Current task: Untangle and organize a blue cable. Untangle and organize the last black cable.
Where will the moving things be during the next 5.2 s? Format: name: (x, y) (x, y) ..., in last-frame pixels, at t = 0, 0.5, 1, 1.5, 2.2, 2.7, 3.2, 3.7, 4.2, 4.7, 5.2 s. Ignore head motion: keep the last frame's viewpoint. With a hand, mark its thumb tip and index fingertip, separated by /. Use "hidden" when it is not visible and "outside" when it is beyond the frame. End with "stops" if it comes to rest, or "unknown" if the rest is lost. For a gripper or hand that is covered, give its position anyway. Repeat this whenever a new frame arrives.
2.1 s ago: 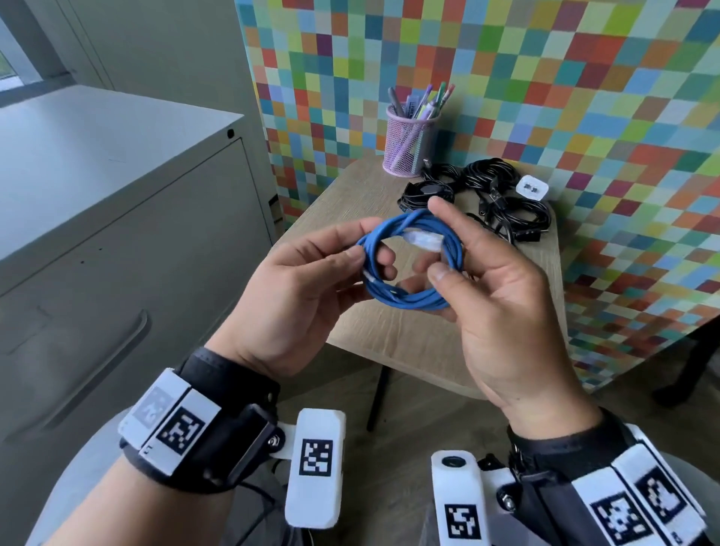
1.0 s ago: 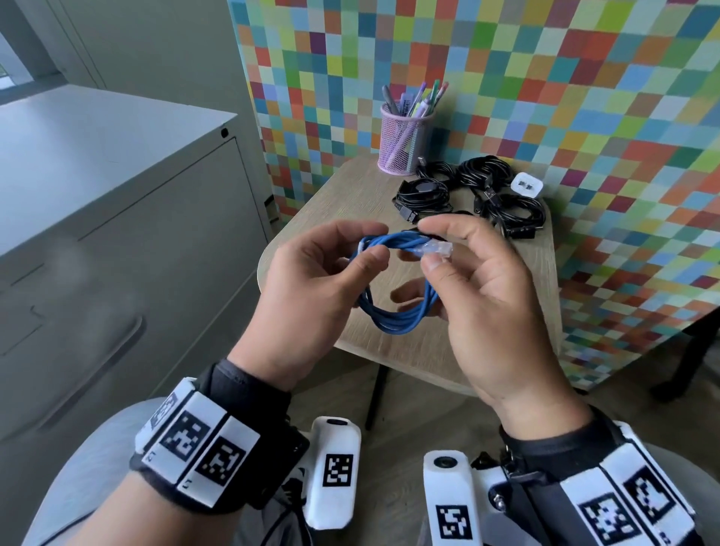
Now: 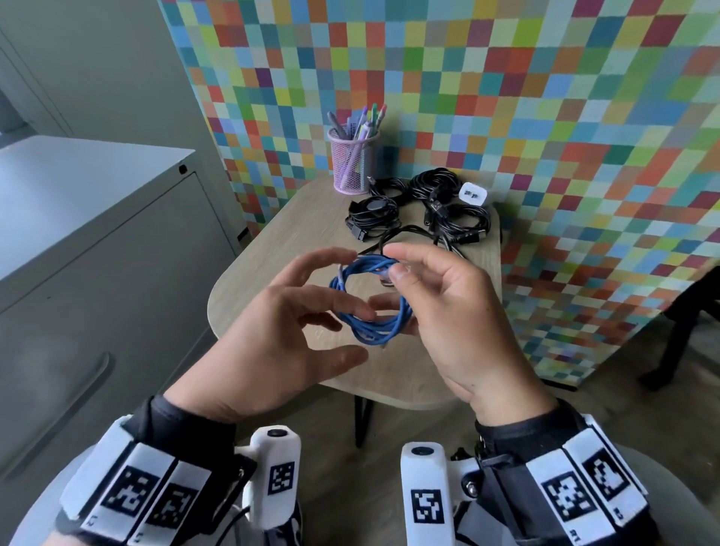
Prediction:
blue network cable: (372, 298) (318, 231) (327, 218) (312, 218) stops
black HDMI cable: (419, 234) (419, 234) (419, 234) (395, 284) (343, 322) (331, 299) (351, 305) (350, 303) (442, 285) (378, 313) (348, 308)
left hand: (372, 364)/(381, 320) (323, 247)/(316, 233) (322, 217)/(323, 203) (363, 291)/(377, 253) (319, 300)/(313, 274) (284, 284)/(304, 274) (289, 253)/(297, 266) (287, 252)/(290, 267) (233, 232)/(240, 253) (341, 303)/(341, 257) (302, 254)/(327, 253)
right hand: (397, 267)/(384, 248) (460, 243)/(447, 243) (424, 287)/(440, 225) (424, 292)/(395, 262) (351, 301)/(348, 326) (356, 296)/(366, 287) (414, 259)/(403, 259) (427, 246)/(414, 239) (527, 226)/(515, 199) (444, 246)/(416, 238) (416, 250)/(399, 234)

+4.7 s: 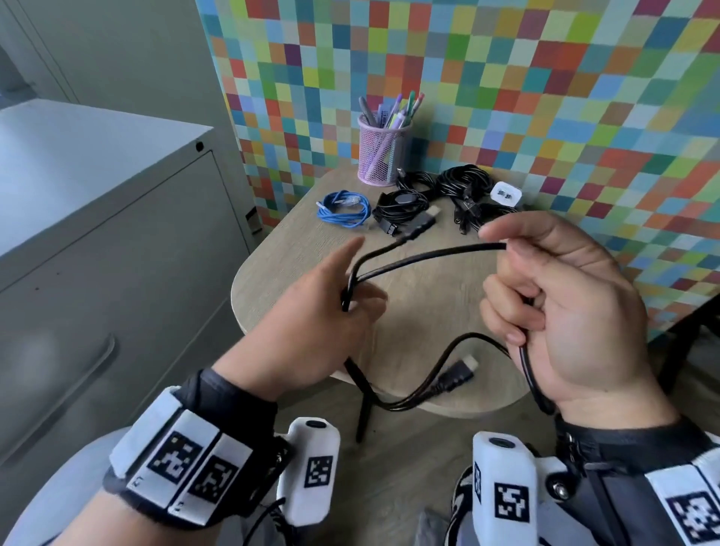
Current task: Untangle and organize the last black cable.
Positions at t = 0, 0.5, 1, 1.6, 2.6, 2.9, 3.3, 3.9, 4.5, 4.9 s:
black HDMI cable: (433, 315) (409, 309) (410, 310) (410, 285) (391, 288) (390, 295) (394, 310) (390, 340) (388, 345) (384, 345)
left hand: (380, 301)/(381, 252) (358, 247)/(382, 247) (367, 248)/(392, 250) (322, 236)/(342, 237) (305, 226)/(322, 248) (302, 215)/(310, 205) (368, 268)/(369, 267) (357, 258)/(343, 260) (320, 230)/(323, 271) (336, 261)/(353, 301)
right hand: (509, 248)/(489, 238) (483, 250)/(457, 232) (439, 280)/(430, 279) (472, 247)/(467, 266) (457, 274)/(443, 239) (461, 275)/(432, 247) (470, 264)/(443, 241) (432, 291)/(411, 265) (444, 288)/(430, 280) (458, 271)/(447, 276)

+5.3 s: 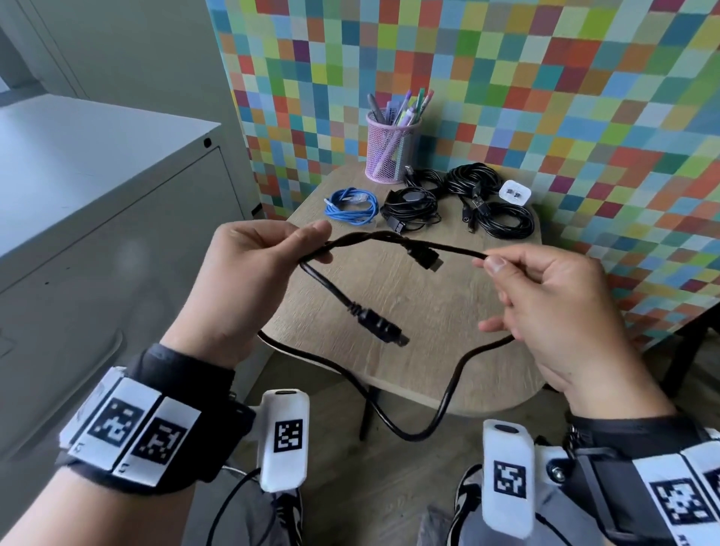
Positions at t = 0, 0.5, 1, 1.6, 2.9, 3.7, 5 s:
black HDMI cable: (388, 315) (389, 320) (403, 344) (407, 333) (362, 349) (447, 279) (460, 302)
left hand: (328, 219)/(329, 259) (318, 215)/(308, 251) (392, 254)/(364, 295) (339, 228)/(345, 256) (401, 266)/(391, 308) (391, 260)/(427, 307) (423, 297)/(442, 362)
right hand: (488, 261)/(471, 258) (494, 289)/(478, 290) (428, 305)/(414, 290) (473, 280)/(473, 287) (364, 336)/(379, 336) (493, 244)/(468, 256) (498, 293)/(477, 299)

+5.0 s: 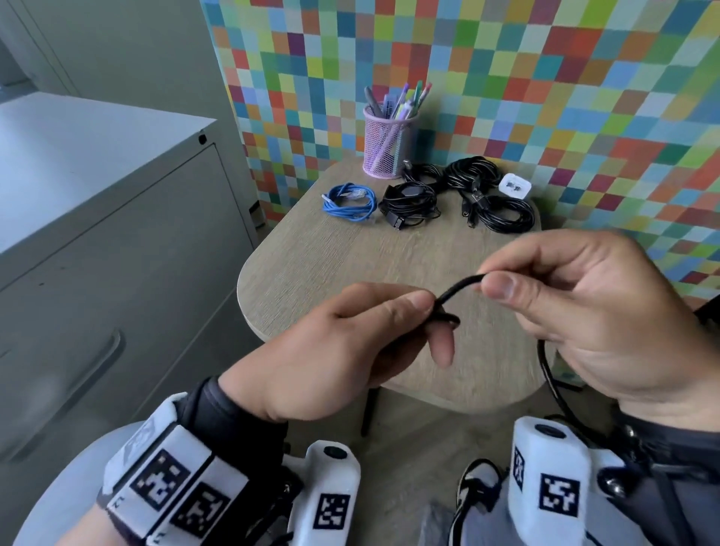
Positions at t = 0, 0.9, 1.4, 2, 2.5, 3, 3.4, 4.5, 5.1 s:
black HDMI cable: (461, 298) (379, 327) (426, 299) (352, 268) (387, 293) (408, 329) (405, 312) (389, 299) (389, 295)
left hand: (423, 294)/(444, 359) (369, 257)/(391, 248) (410, 288)/(410, 341) (337, 220)/(374, 220) (397, 262)/(396, 270) (411, 288)/(386, 338) (418, 311)/(395, 351) (385, 242)/(352, 300) (403, 246)/(388, 294)
right hand: (501, 288)/(479, 295) (370, 332)/(375, 352) (447, 274)/(451, 269) (371, 306)/(356, 295) (373, 341)/(377, 352) (414, 334)/(396, 332) (425, 316)/(426, 308) (394, 277)/(380, 255) (380, 317)/(407, 271)

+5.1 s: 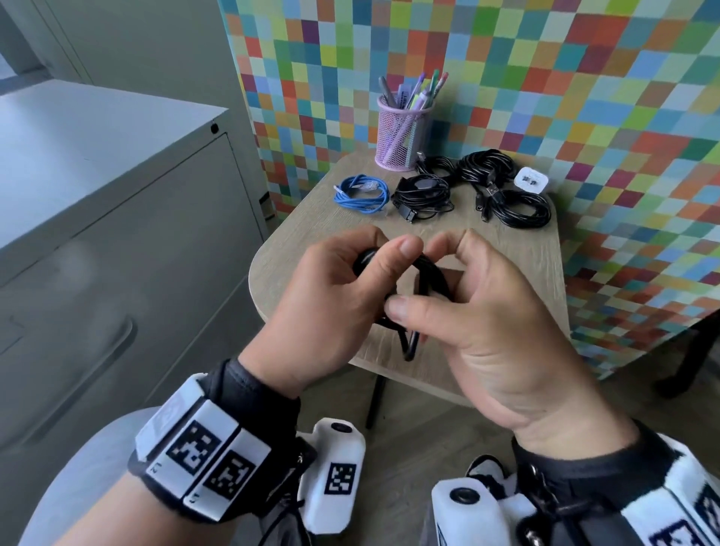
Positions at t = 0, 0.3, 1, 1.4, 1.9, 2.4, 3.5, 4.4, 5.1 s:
black HDMI cable: (405, 287) (392, 258) (384, 249) (370, 231) (384, 240) (391, 252) (402, 266) (407, 255) (442, 266)
left hand: (421, 237)/(403, 286) (398, 212)/(399, 263) (349, 183)/(350, 245) (313, 171)/(329, 223) (341, 186)/(383, 224) (384, 211)/(370, 248) (392, 231)/(374, 276) (392, 252)/(377, 250) (390, 277)/(401, 253)
right hand: (395, 309)/(424, 263) (421, 280)/(442, 251) (439, 273)/(427, 254) (402, 274)/(403, 241) (394, 279)/(415, 252) (425, 278)/(436, 232) (403, 291)/(419, 196) (423, 266)/(430, 225) (474, 267)/(463, 242)

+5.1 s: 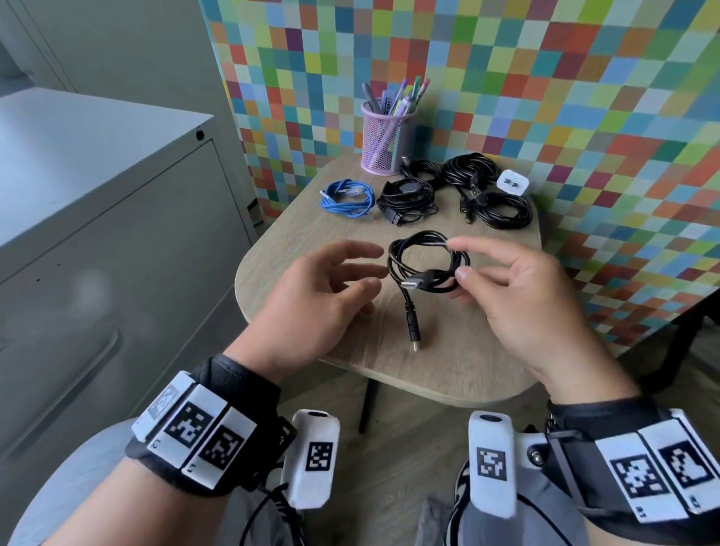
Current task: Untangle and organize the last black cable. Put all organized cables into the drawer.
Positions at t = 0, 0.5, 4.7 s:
black HDMI cable: (426, 268) (448, 248) hidden
left hand: (375, 280)/(385, 256) (375, 284)/(389, 284) unknown
right hand: (457, 268)/(445, 244) (437, 294)/(464, 225) unknown

